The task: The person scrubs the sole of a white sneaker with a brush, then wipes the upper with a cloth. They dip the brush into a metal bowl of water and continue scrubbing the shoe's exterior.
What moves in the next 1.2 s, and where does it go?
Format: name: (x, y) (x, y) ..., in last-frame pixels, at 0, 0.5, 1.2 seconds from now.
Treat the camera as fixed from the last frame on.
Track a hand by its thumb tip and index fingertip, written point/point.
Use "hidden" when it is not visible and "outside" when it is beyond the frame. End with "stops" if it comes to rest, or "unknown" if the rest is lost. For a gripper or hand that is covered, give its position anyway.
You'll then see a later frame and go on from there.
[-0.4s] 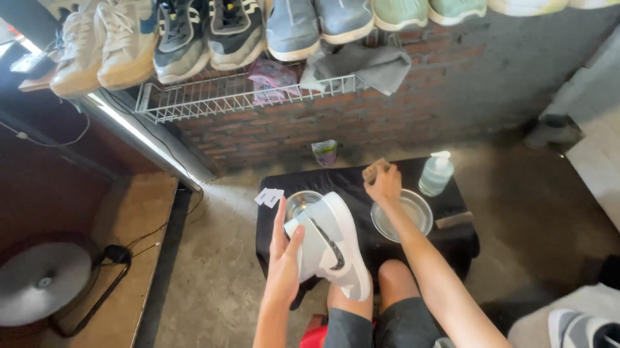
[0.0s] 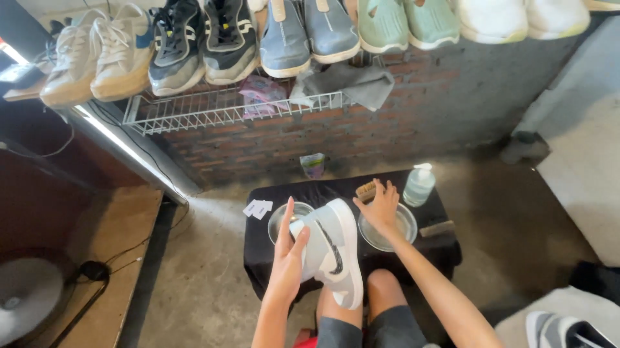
white and grey high-top sneaker: (330, 251) (353, 258) (346, 250)
wooden scrub brush: (367, 190) (377, 202) (377, 202)
grey wiping cloth: hidden outside (330, 266)
left hand: (307, 224)/(291, 199) (335, 222)/(325, 191) (285, 227)/(291, 200)
right hand: (354, 199)/(376, 179) outside (336, 283)/(337, 274)

